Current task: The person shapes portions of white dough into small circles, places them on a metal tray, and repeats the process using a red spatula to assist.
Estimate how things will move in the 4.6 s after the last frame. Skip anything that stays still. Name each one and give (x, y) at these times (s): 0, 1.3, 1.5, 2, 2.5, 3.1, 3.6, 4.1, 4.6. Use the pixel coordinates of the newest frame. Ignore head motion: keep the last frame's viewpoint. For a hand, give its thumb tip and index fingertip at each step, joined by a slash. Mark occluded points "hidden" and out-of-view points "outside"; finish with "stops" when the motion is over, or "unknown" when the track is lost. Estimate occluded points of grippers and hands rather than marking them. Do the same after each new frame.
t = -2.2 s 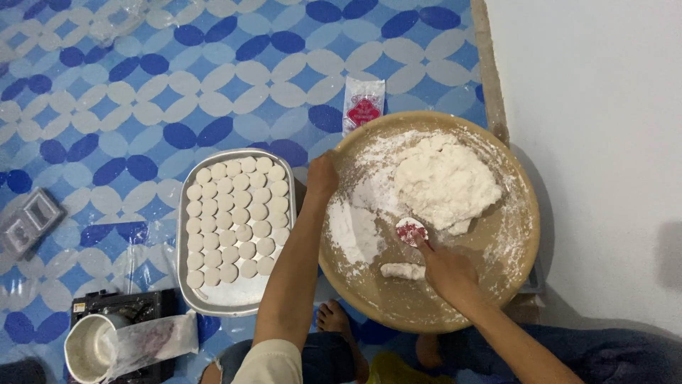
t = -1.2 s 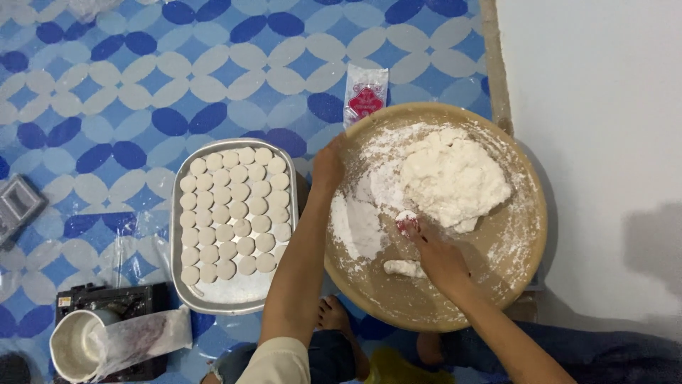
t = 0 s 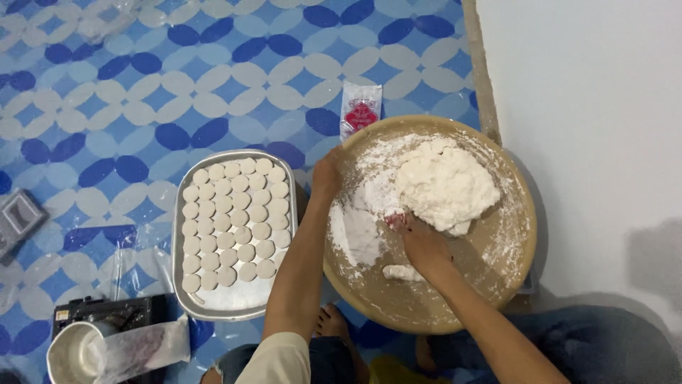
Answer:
red spatula: (399, 223) (390, 221) (393, 225) (392, 214) (393, 212) (389, 222) (381, 222) (382, 209) (385, 203)
right hand: (409, 241)/(397, 227) (405, 249)/(389, 227) (395, 232)/(398, 231) (402, 237)/(395, 220) (404, 236)/(396, 221) (399, 248)/(391, 228) (396, 247)/(380, 220) (382, 233)/(384, 209) (388, 243)/(390, 224)

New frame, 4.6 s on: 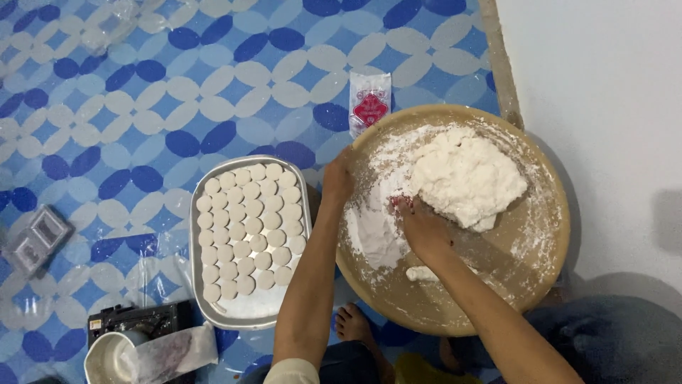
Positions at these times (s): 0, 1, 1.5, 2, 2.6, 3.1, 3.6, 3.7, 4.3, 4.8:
red spatula: (402, 204) (395, 197) (391, 193) (387, 186) (408, 211) (396, 208) (398, 215) (391, 212) (387, 204) (384, 203)
right hand: (408, 246)/(408, 225) (406, 226)/(395, 199) (405, 223)/(392, 195) (402, 220)/(388, 187) (426, 237)/(408, 214) (414, 234)/(396, 213) (415, 235)/(394, 218) (414, 235)/(389, 214) (381, 207)/(397, 203) (374, 199)/(386, 204)

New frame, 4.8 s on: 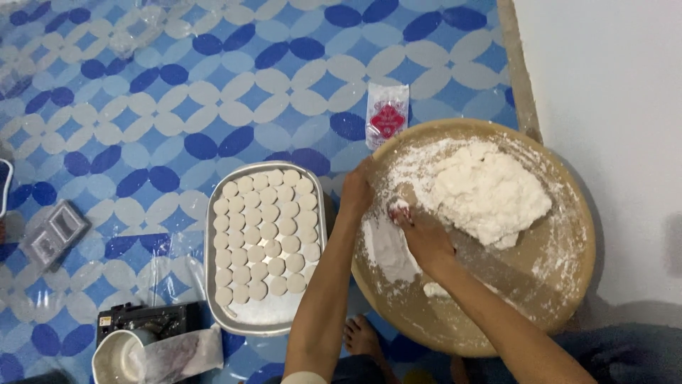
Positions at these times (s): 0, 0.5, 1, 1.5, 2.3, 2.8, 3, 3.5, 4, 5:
red spatula: (401, 214) (405, 212) (407, 201) (483, 252) (519, 273) (557, 284) (576, 311) (563, 310) (548, 310) (548, 310)
white dough log: (438, 290) (438, 290) (438, 290) (438, 290) (438, 290) (469, 283) (475, 278) (490, 266) (512, 267) (450, 246)
left hand: (366, 182)/(370, 158) (362, 181)/(371, 159) (363, 180)/(373, 157) (377, 201)/(386, 175) (417, 225)/(421, 206) (469, 296)/(468, 278) (468, 288)/(465, 273) (511, 287)/(500, 258) (522, 288)/(519, 292) (475, 248)/(474, 254)
right hand: (391, 211)/(402, 216) (401, 213)/(414, 210) (401, 202)/(416, 195) (490, 278)/(480, 249) (520, 277)/(515, 261) (505, 274)/(505, 262) (491, 294)/(485, 279) (500, 279)/(496, 263) (536, 270)/(535, 254) (534, 278)/(541, 260)

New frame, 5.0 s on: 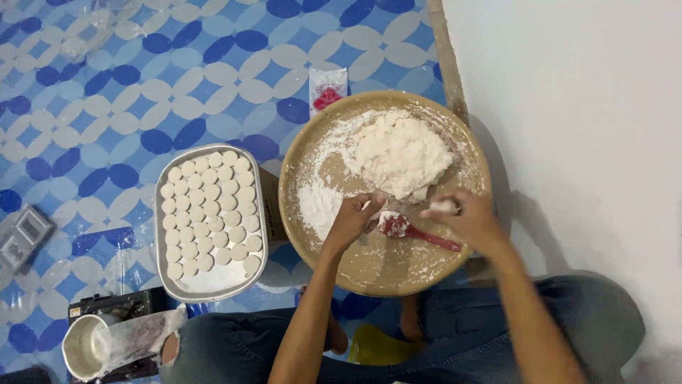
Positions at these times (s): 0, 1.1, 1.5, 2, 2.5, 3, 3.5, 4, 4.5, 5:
red spatula: (413, 233) (463, 200) (449, 212) stops
white dough log: (368, 205) (374, 215) (385, 223) (402, 227) (380, 208) (412, 202) (416, 204) stops
small white dough piece: (443, 207) hidden hidden (415, 221) (469, 202) (465, 209) (456, 197) (453, 197) (393, 215) hidden
left hand: (381, 201)/(383, 208) (372, 193)/(380, 202) (372, 188)/(399, 194) (401, 201)/(409, 198) (375, 196)/(388, 197) (431, 195)/(430, 198) (453, 201)/(445, 174) (427, 196)/(418, 157) (368, 183)/(405, 175) (342, 198)/(381, 181)
right hand: (421, 219)/(433, 204) (456, 211)/(460, 218) (420, 220)/(414, 216) (405, 228)/(405, 207) (468, 202)/(469, 186) (447, 197)/(449, 188) (470, 180)/(457, 174) (457, 185)/(456, 184) (398, 217)/(403, 202) (342, 261)/(336, 206)

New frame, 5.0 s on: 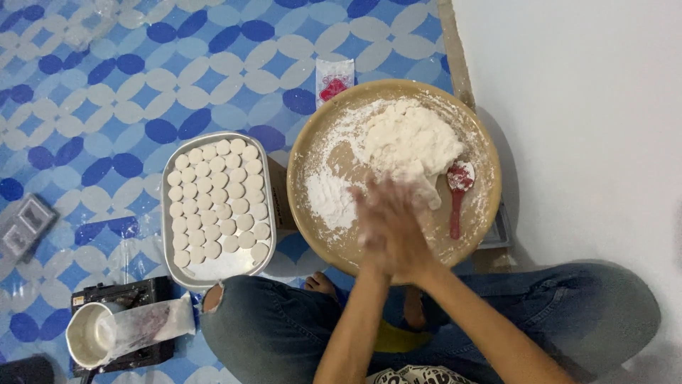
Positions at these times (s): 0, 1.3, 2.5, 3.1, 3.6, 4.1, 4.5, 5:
left hand: (353, 183)/(392, 167) (334, 232)/(395, 212) (318, 198)/(367, 182) (375, 199)/(383, 190) (381, 213)/(378, 201) (365, 212)/(361, 200) (366, 214)/(364, 201) (372, 213)/(370, 203)
right hand: (356, 243)/(349, 189) (361, 237)/(363, 195) (362, 222)/(370, 182) (434, 195)/(401, 204) (409, 228)/(408, 212) (381, 245)/(386, 228) (395, 236)/(395, 214) (398, 225)/(405, 207)

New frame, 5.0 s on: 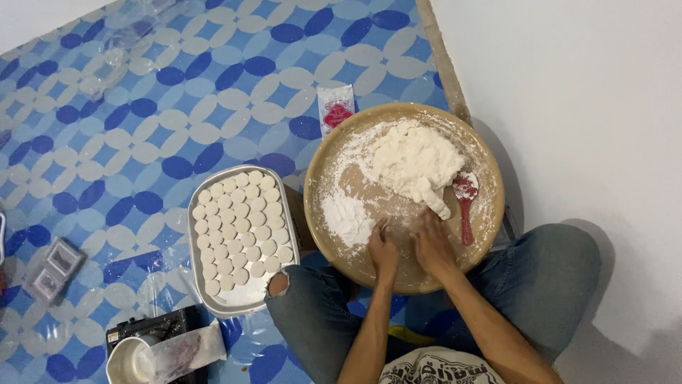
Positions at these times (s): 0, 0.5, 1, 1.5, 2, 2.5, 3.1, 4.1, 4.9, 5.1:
small white dough piece: hidden hidden (415, 242) (397, 229) hidden hidden hidden (394, 235) (404, 239) (404, 235)
left hand: (387, 229)/(384, 219) (400, 240)/(400, 222) (436, 283)/(432, 248) (404, 256)/(385, 221) (385, 254)/(372, 226) (396, 254)/(388, 226) (400, 259)/(406, 231) (397, 233)/(392, 231) (400, 228)/(403, 233) (403, 231)/(403, 234)
right hand: (412, 237)/(417, 219) (425, 252)/(429, 230) (441, 236)/(444, 211) (417, 250)/(410, 231) (406, 260)/(392, 221) (414, 262)/(409, 219) (415, 264)/(411, 252) (425, 266)/(425, 242) (405, 244)/(403, 233) (404, 246)/(403, 230)

